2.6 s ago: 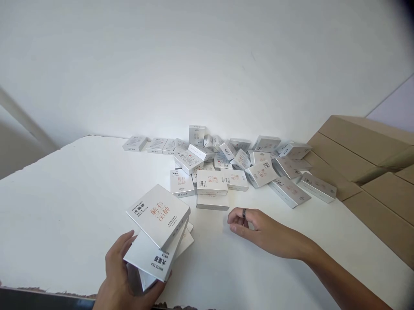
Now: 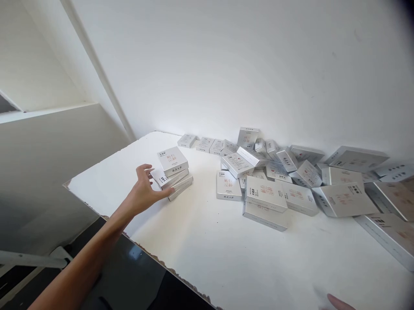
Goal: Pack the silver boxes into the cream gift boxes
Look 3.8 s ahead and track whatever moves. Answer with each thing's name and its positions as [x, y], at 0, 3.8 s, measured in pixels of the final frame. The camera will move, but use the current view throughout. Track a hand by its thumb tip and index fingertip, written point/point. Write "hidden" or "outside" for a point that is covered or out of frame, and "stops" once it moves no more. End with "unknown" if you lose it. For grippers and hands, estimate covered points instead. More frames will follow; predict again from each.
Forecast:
silver box with red lettering: [266, 194] [320, 214]
silver box with red lettering: [265, 215] [312, 229]
left hand: [171, 190]/[151, 168] [304, 238]/[314, 203]

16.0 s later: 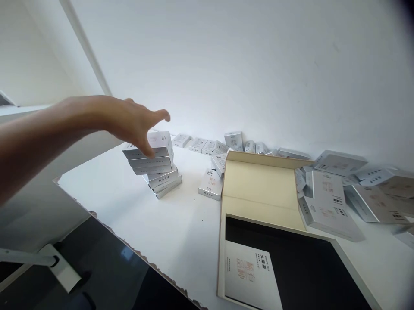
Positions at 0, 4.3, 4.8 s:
silver box with red lettering: [152, 164] [158, 159] [287, 241]
left hand: [169, 134]/[165, 120] [161, 165]/[161, 149] [273, 271]/[297, 219]

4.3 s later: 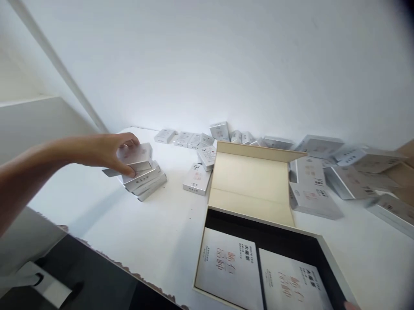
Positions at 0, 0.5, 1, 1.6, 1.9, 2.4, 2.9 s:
silver box with red lettering: [131, 158] [270, 233] [288, 250] [290, 242] [326, 238] [316, 283] [332, 301]
left hand: [136, 164]/[136, 147] [258, 266]/[280, 208] [301, 269]/[250, 222] [286, 269]/[273, 235] [328, 230]/[333, 226] outside/[282, 258] outside/[308, 258]

